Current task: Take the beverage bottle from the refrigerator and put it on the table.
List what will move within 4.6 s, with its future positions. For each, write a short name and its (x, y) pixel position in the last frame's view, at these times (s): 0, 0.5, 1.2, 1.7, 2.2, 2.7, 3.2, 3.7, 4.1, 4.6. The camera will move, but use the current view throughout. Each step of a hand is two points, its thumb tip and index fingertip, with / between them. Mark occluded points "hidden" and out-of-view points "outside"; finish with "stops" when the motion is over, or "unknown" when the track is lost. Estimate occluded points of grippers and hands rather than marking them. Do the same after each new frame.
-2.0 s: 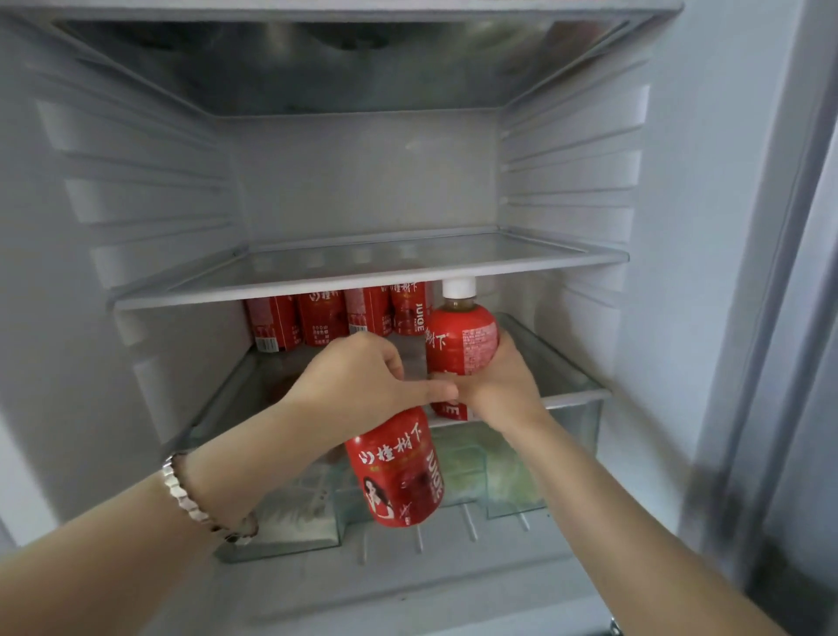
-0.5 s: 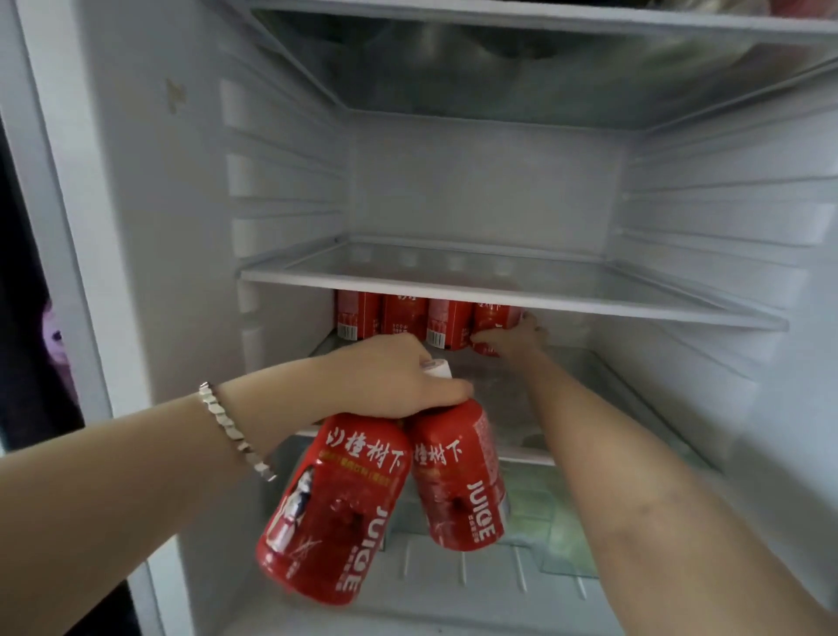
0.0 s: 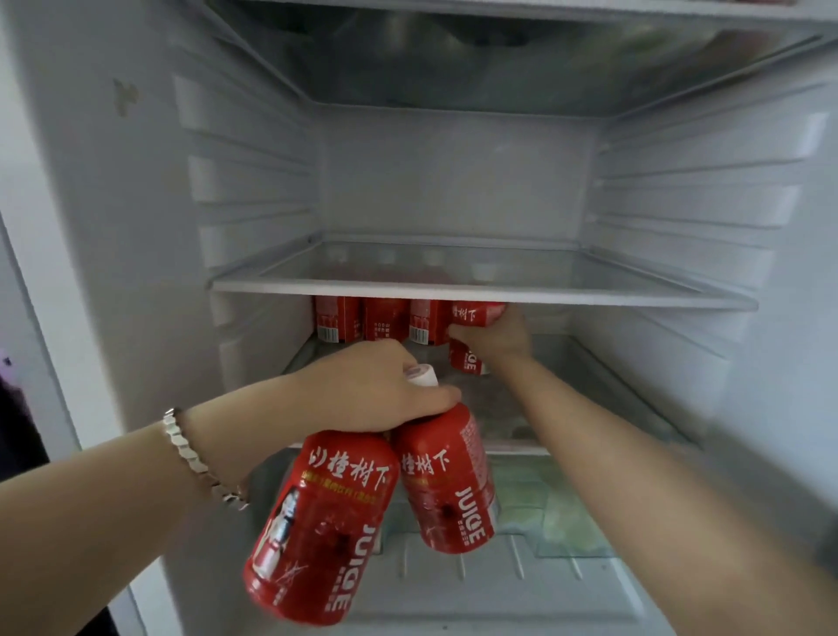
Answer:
red juice bottle with white cap: (323, 518) (324, 532) outside hidden hidden hidden hidden hidden hidden hidden
red juice bottle with white cap: (445, 469) (431, 498) outside hidden hidden hidden hidden hidden hidden hidden
red juice bottle with white cap: (475, 330) (541, 382) (340, 631) hidden hidden hidden hidden hidden hidden hidden
left hand: (467, 386)/(417, 411) (462, 411)/(410, 426) outside unknown
right hand: (442, 329)/(476, 309) (499, 381)/(559, 346) outside/(300, 509) unknown

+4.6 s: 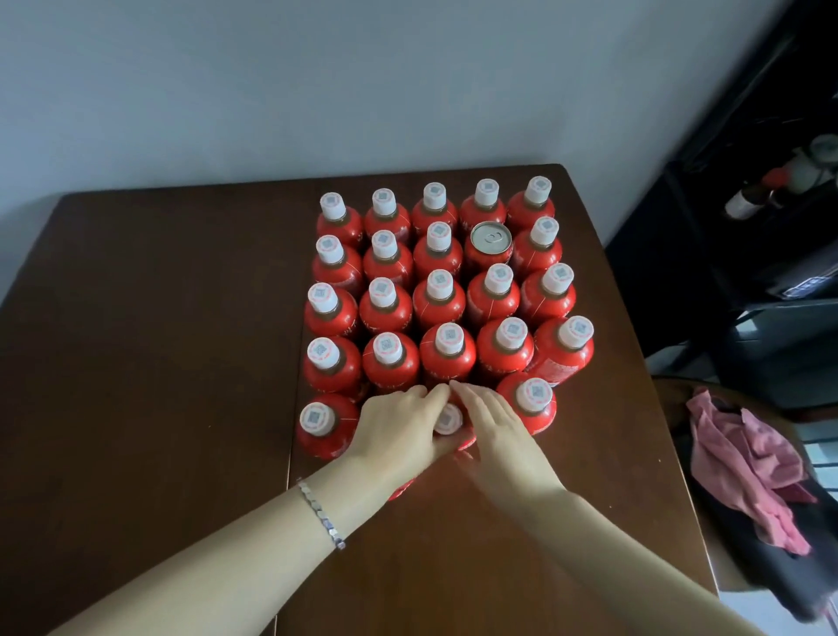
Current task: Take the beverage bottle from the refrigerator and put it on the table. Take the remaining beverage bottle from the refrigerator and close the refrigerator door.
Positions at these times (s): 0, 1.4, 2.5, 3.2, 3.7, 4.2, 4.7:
red juice bottle with white cap: (399, 486) (387, 425) (350, 441) hidden hidden hidden hidden
red juice bottle with white cap: (453, 426) (450, 416) (409, 430) hidden hidden hidden hidden
red juice bottle with white cap: (528, 403) (512, 410) (470, 423) hidden hidden hidden hidden
left hand: (480, 421)/(448, 402) (397, 440)/(309, 361) (469, 550)/(446, 554) unknown
right hand: (455, 450)/(451, 379) (440, 444)/(550, 397) (524, 569)/(537, 537) unknown

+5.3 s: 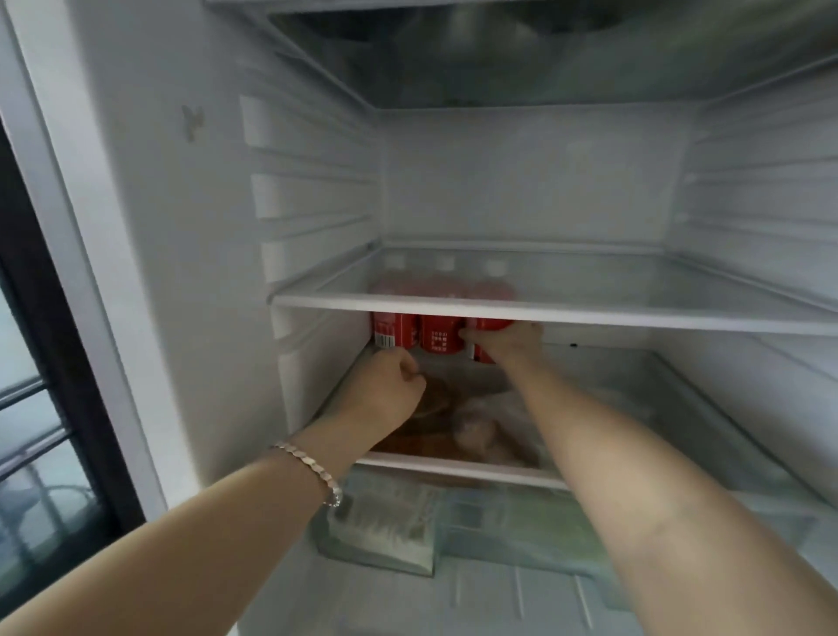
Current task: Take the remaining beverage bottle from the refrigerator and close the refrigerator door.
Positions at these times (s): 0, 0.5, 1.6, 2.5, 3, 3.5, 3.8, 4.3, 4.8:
red juice bottle with white cap: (488, 330) (495, 392) (351, 512) (353, 523) (301, 605) (253, 610) (240, 606) (238, 613) outside
red juice bottle with white cap: (441, 324) (441, 324) (443, 323) (458, 395) (412, 469) (381, 497) (368, 497) (364, 500) (373, 512)
red juice bottle with white cap: (394, 321) (394, 321) (394, 321) (394, 321) (394, 321) (394, 318) (395, 321) (375, 345) (436, 401)
left hand: (419, 374)/(424, 369) (504, 346)/(478, 342) (373, 394)/(342, 417) (432, 404)/(354, 437) (431, 430)/(383, 414) (396, 404)/(353, 418) (395, 410)/(347, 423) (394, 410)/(339, 430) (399, 429)/(339, 443)
right hand: (455, 334)/(492, 313) (441, 425)/(495, 385) (413, 322)/(473, 310) (404, 424)/(459, 362) (399, 532)/(377, 417) (363, 360)/(406, 331) (361, 330)/(420, 307) (335, 319)/(359, 307) (406, 331)/(419, 344)

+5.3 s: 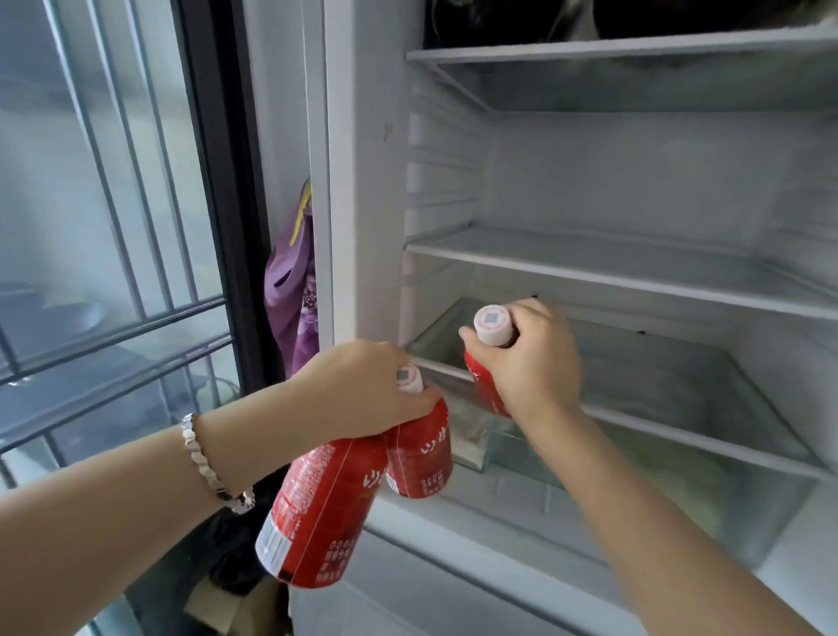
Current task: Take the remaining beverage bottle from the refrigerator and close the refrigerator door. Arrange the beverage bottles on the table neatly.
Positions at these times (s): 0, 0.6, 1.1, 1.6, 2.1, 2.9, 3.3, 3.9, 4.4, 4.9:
red juice bottle with white cap: (322, 502) outside hidden hidden hidden hidden hidden outside outside outside
red juice bottle with white cap: (418, 439) outside hidden hidden hidden hidden hidden outside (9, 555) outside
red juice bottle with white cap: (491, 366) outside hidden hidden hidden hidden hidden (223, 600) (253, 541) outside
gray refrigerator door with magnets: hidden outside outside outside hidden hidden hidden (574, 219) (461, 237) (230, 380)
left hand: (445, 384)/(402, 390) outside unknown
right hand: (462, 327)/(488, 331) outside unknown

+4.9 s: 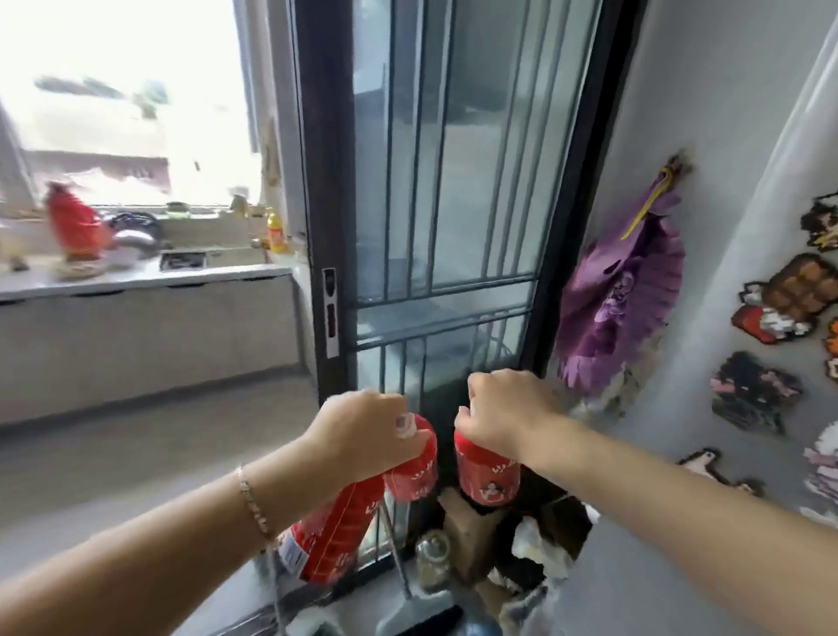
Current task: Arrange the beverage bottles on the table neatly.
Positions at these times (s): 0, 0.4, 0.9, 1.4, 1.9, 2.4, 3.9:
red juice bottle with white cap: (410, 458) outside hidden hidden hidden hidden hidden
red juice bottle with white cap: (487, 462) outside hidden hidden hidden hidden hidden
left hand: (432, 418)/(400, 417) outside unknown
right hand: (459, 396)/(472, 390) outside unknown

